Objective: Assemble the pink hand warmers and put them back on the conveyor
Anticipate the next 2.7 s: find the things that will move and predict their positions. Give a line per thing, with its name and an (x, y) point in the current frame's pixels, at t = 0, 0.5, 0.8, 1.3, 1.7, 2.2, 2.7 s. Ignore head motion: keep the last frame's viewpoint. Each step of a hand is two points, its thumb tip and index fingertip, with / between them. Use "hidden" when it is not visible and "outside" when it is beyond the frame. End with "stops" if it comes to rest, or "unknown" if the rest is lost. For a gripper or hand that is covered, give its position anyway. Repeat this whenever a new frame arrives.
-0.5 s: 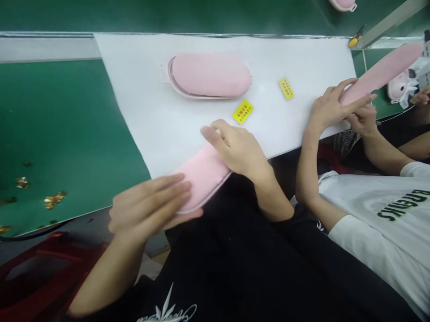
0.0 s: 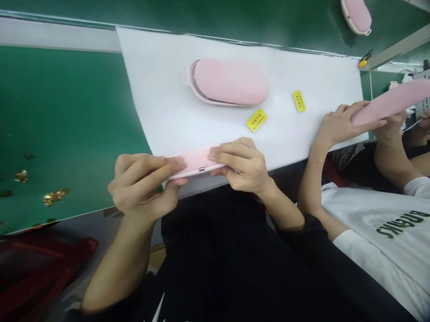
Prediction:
pink hand warmer: (195, 164) (195, 170) (198, 179) (154, 111) (197, 17) outside outside
pink hand warmer: (228, 82) (228, 82) (228, 82) (228, 82) (228, 82) (224, 79) (163, 189)
left hand: (181, 167)/(179, 163) (195, 158)/(199, 155) (197, 168)/(198, 163) (200, 153)/(195, 140) (205, 155)/(194, 130) (189, 170)/(173, 144) (162, 194)/(180, 161)
right hand: (214, 162)/(209, 159) (210, 155)/(201, 152) (208, 166)/(200, 160) (222, 122)/(203, 115) unknown

